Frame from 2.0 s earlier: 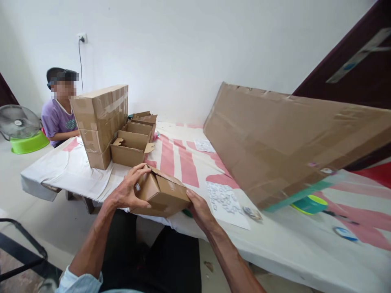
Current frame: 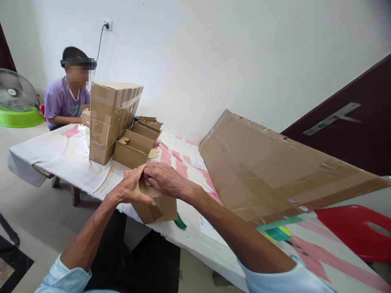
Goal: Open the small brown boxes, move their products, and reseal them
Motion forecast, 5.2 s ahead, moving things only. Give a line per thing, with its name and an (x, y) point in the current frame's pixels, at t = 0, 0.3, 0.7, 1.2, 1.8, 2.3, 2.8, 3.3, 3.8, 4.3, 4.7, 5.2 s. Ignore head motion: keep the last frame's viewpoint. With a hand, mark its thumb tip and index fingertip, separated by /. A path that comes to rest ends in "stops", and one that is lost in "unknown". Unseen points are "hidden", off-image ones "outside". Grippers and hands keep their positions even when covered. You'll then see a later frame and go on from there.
small taped brown cardboard box: (154, 200) (153, 198) (151, 196) (141, 187) (138, 187) (139, 187) (139, 187) (139, 187) (139, 189) (133, 183) (128, 179) (132, 178)
scrap of clear tape with small white stickers: (147, 180) (150, 172) (195, 174) (244, 221) hidden hidden hidden hidden (226, 214) (234, 213) (244, 213) (254, 213)
right hand: (147, 177)/(144, 181) (153, 171)/(153, 177) (196, 171)/(196, 177) (239, 221)/(237, 224) (216, 218)/(212, 219) (215, 220)/(210, 220) (213, 219)/(209, 216) (214, 212)/(215, 217) (227, 207)/(224, 212) (242, 205)/(235, 211) (256, 207)/(243, 212) (267, 210)/(252, 212)

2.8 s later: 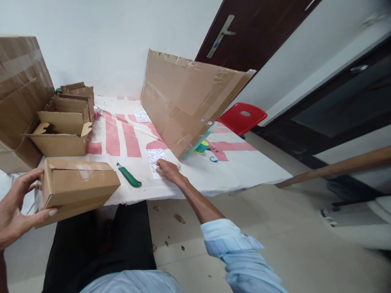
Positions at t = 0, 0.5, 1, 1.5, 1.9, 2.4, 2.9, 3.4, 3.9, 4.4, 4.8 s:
small taped brown cardboard box: (78, 186) (78, 187) (79, 188) (68, 188) (59, 187) (72, 180) stops
scrap of clear tape with small white stickers: hidden hidden (163, 163) (166, 160) (169, 157) (170, 155) stops
right hand: (159, 169)/(156, 169) (158, 164)/(159, 168) (162, 157)/(163, 160) (170, 149)/(168, 156) (178, 146)/(172, 154) (183, 146)/(176, 152) (186, 146)/(177, 152) (185, 145)/(177, 151) (182, 146)/(175, 152) (183, 149)/(177, 154) (180, 150)/(174, 158)

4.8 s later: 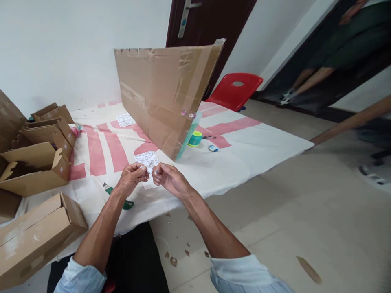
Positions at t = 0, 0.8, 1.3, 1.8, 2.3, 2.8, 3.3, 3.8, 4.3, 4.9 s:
scrap of clear tape with small white stickers: (150, 169) (148, 175) (149, 174) (147, 175) (149, 186) (149, 191) (148, 187) (141, 185) (137, 189) (137, 190)
left hand: (148, 168)/(145, 170) (147, 174)/(146, 174) (152, 177)/(149, 177) (147, 177)/(146, 179) (150, 187)/(150, 188) (151, 189)/(150, 191) (150, 185)/(147, 189) (143, 186)/(142, 191) (140, 189)/(138, 194) (140, 190)/(139, 194)
right hand: (160, 165)/(158, 174) (154, 167)/(154, 176) (152, 170)/(156, 178) (147, 177)/(149, 174) (150, 182)/(152, 183) (150, 188)/(152, 190) (150, 180)/(154, 184) (146, 178)/(149, 181) (151, 174)/(151, 179) (152, 175)/(150, 179)

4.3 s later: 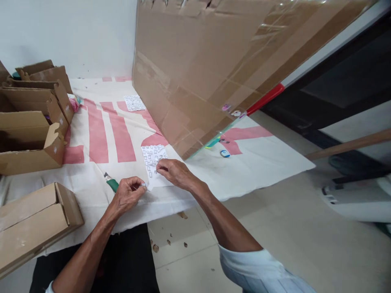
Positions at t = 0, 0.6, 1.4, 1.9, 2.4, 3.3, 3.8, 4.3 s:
right hand: (159, 169)/(157, 174) (158, 169)/(155, 173) (156, 170)/(156, 174) (159, 170)/(155, 172) (151, 182)/(149, 185) (168, 176)/(167, 179) (159, 168)/(157, 173) (158, 172)/(157, 177)

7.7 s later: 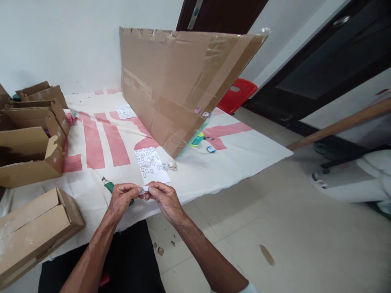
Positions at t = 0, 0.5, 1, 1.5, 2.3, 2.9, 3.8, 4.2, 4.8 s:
scrap of clear tape with small white stickers: (144, 190) (146, 191) (145, 191) (145, 192) (141, 191) (129, 190) (129, 191) (130, 189) (137, 191)
left hand: (142, 189)/(144, 193) (145, 190)/(145, 191) (145, 189)/(142, 193) (146, 190)/(144, 193) (140, 190)/(139, 192) (130, 188)/(130, 192) (132, 189)/(130, 192) (127, 186)/(130, 188) (132, 191)/(136, 189)
right hand: (148, 188)/(146, 192) (149, 188)/(147, 191) (152, 189)/(146, 190) (148, 189)/(145, 192) (146, 188)/(144, 192) (158, 184)/(155, 187) (149, 178)/(149, 181) (153, 182)/(146, 177) (140, 189)/(137, 189)

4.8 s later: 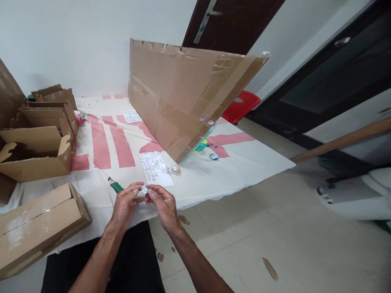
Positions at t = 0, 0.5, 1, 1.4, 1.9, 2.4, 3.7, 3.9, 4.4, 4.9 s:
scrap of clear tape with small white stickers: (144, 190) (146, 192) (148, 198) (151, 197) (152, 197) (148, 196) (143, 196) (142, 196) (138, 196) (146, 195)
left hand: (140, 189)/(143, 188) (147, 201)/(147, 194) (152, 202)/(150, 197) (152, 201)/(148, 200) (153, 199)/(150, 200) (148, 196)/(144, 200) (145, 195)/(141, 198) (145, 195)/(141, 198) (141, 194)/(138, 198) (149, 197)/(146, 196)
right hand: (147, 188)/(144, 189) (146, 192)/(144, 192) (150, 195)/(151, 199) (154, 194)/(153, 198) (155, 194)/(154, 198) (166, 188)/(165, 189) (160, 179)/(160, 177) (161, 180)/(159, 181) (161, 180)/(156, 180) (148, 197)/(148, 191)

